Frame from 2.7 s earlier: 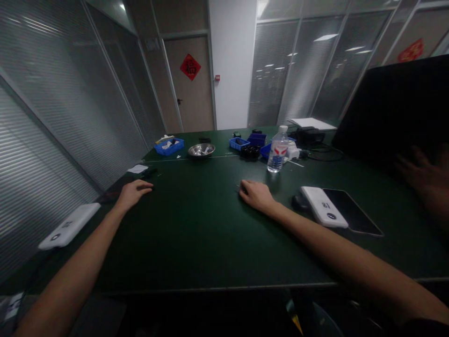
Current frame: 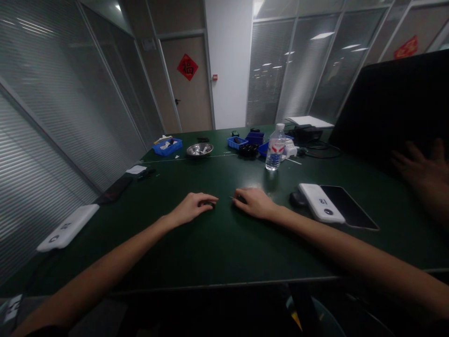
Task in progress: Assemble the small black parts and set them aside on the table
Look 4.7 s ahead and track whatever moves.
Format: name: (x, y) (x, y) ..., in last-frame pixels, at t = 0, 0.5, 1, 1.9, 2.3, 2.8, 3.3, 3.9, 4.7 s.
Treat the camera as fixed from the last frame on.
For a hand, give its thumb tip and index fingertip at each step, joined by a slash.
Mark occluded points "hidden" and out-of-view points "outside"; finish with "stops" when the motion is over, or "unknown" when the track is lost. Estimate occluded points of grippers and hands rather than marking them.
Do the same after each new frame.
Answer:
small black plastic part: (208, 203) (220, 209) (222, 211) (225, 213) (226, 212) (226, 215) (226, 215) (228, 215) (140, 192)
small thin screwdriver: (234, 198) (234, 209) (234, 209) (232, 210) (233, 208) (243, 200) stops
left hand: (210, 208)/(217, 200) (225, 213)/(224, 211) (224, 214)/(227, 212) (227, 216)/(232, 210) (227, 218)/(233, 208) (224, 206)/(231, 209) (216, 207)/(223, 200) (228, 218)/(235, 213) (143, 192)/(145, 189)
right hand: (236, 202)/(237, 201) (237, 212)/(237, 211) (238, 212)/(237, 212) (234, 215)/(235, 214) (236, 212)/(235, 211) (246, 203)/(248, 202) stops

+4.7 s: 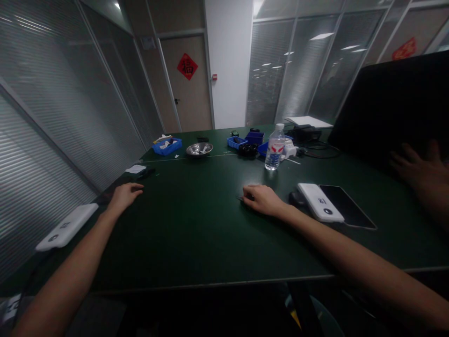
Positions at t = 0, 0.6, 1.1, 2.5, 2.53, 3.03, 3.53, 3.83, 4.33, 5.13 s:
small black plastic part: (139, 191) (141, 191) (137, 188) (136, 192) (137, 192) (137, 192) (148, 190) (151, 190) (147, 190) (137, 189)
left hand: (142, 191)/(144, 188) (139, 191)/(144, 189) (137, 186)/(140, 183) (138, 193)/(141, 189) (138, 193)/(141, 189) (138, 193)/(141, 190) (150, 191)/(154, 186) (152, 190)/(156, 188) (147, 190)/(151, 189) (138, 190)/(140, 189)

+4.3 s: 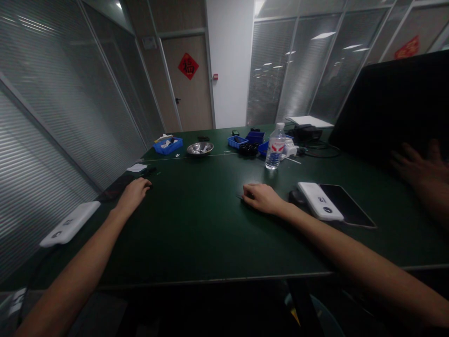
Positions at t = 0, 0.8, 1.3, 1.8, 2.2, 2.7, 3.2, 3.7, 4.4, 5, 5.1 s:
small black plastic part: (149, 188) (139, 187) (140, 187) (140, 186) (181, 190) (217, 208) (212, 205) (220, 210) (224, 212) stops
small thin screwdriver: (243, 197) (243, 197) (243, 196) (243, 197) (241, 197) (229, 206) (226, 208) (233, 209) stops
left hand: (149, 188)/(152, 187) (140, 188)/(141, 187) (140, 188)/(141, 187) (141, 188)/(142, 187) (175, 193)/(180, 190) (214, 209)/(218, 209) (215, 209)/(218, 203) (224, 214)/(224, 212) (224, 216)/(228, 213) (224, 215)/(230, 212) (225, 217)/(231, 215)
right hand: (244, 198)/(247, 199) (245, 198)/(247, 199) (245, 198)/(247, 198) (244, 199)/(247, 199) (244, 200)/(244, 201) (231, 210)/(231, 207) (229, 211)/(229, 210) (236, 213)/(237, 213) (237, 214)/(238, 216) (238, 214)/(238, 217) (238, 217)/(237, 218)

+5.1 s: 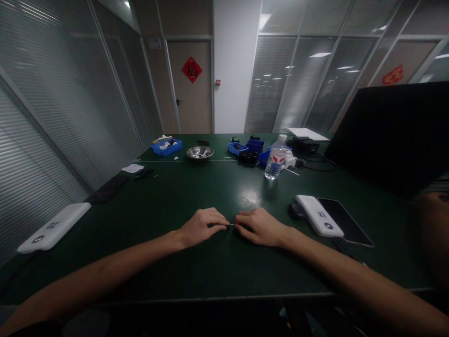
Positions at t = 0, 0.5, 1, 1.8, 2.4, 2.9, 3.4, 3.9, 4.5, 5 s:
small black plastic part: (227, 226) (228, 227) (229, 224) (229, 219) (225, 222) (225, 222) (228, 219) (184, 196) (131, 189) (131, 189)
small thin screwdriver: (234, 224) (233, 225) (234, 222) (236, 215) (243, 207) stops
left hand: (225, 229)/(232, 226) (227, 230)/(234, 226) (227, 226)/(232, 222) (228, 225)/(238, 216) (220, 213)/(226, 213) (210, 214)/(225, 211) (229, 223)/(232, 218) (183, 199)/(187, 192) (129, 190)/(128, 187) (130, 190)/(131, 186)
right hand: (239, 230)/(238, 230) (236, 230)/(235, 232) (234, 226)/(234, 229) (238, 220)/(237, 220) (245, 208)/(246, 209) stops

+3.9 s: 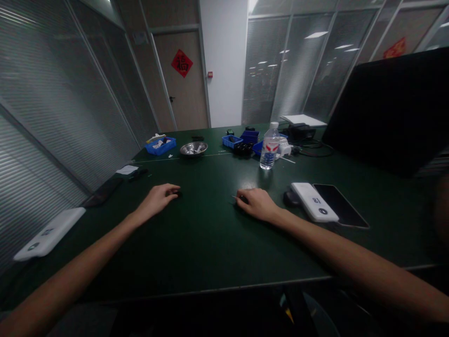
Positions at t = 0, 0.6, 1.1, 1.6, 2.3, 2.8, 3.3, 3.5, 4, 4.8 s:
small black plastic part: (177, 194) (125, 191) (125, 190) (125, 191) (124, 193) (122, 192) (188, 196) (218, 214) (214, 214) (219, 216)
small thin screwdriver: (236, 198) (236, 197) (236, 198) (236, 198) (236, 198) (237, 198) (234, 200) (230, 205) (228, 213) (228, 214)
left hand: (176, 197)/(180, 189) (123, 192)/(122, 189) (123, 192)/(125, 188) (125, 193)/(128, 190) (125, 193)/(128, 191) (124, 193)/(126, 191) (184, 199)/(189, 197) (216, 217)/(222, 215) (216, 218)/(219, 212) (217, 220)/(222, 216)
right hand: (237, 200)/(239, 202) (237, 200)/(239, 202) (237, 200)/(239, 202) (237, 201)/(239, 202) (237, 200)/(239, 202) (237, 201)/(239, 202) (235, 204)/(236, 204) (233, 209)/(233, 207) (231, 216)/(231, 216) (230, 218)/(230, 219)

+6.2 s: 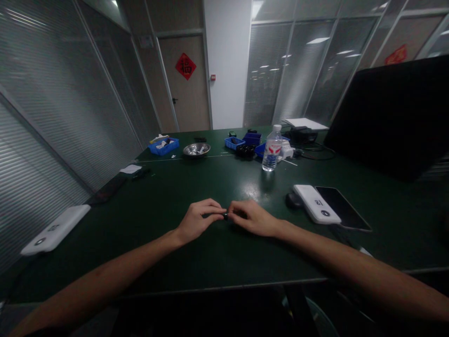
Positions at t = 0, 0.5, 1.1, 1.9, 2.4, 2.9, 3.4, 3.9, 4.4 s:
small black plastic part: (224, 215) (226, 220) (226, 221) (225, 220) (193, 201) (159, 196) (131, 191) stops
small thin screwdriver: (229, 214) (230, 216) (235, 207) (239, 203) stops
left hand: (224, 218)/(229, 213) (225, 224)/(231, 218) (225, 219)/(233, 215) (227, 225)/(230, 220) (193, 206)/(198, 198) unknown
right hand: (231, 217)/(231, 219) (232, 220)/(232, 220) (239, 213)/(241, 211) (240, 206)/(243, 205) stops

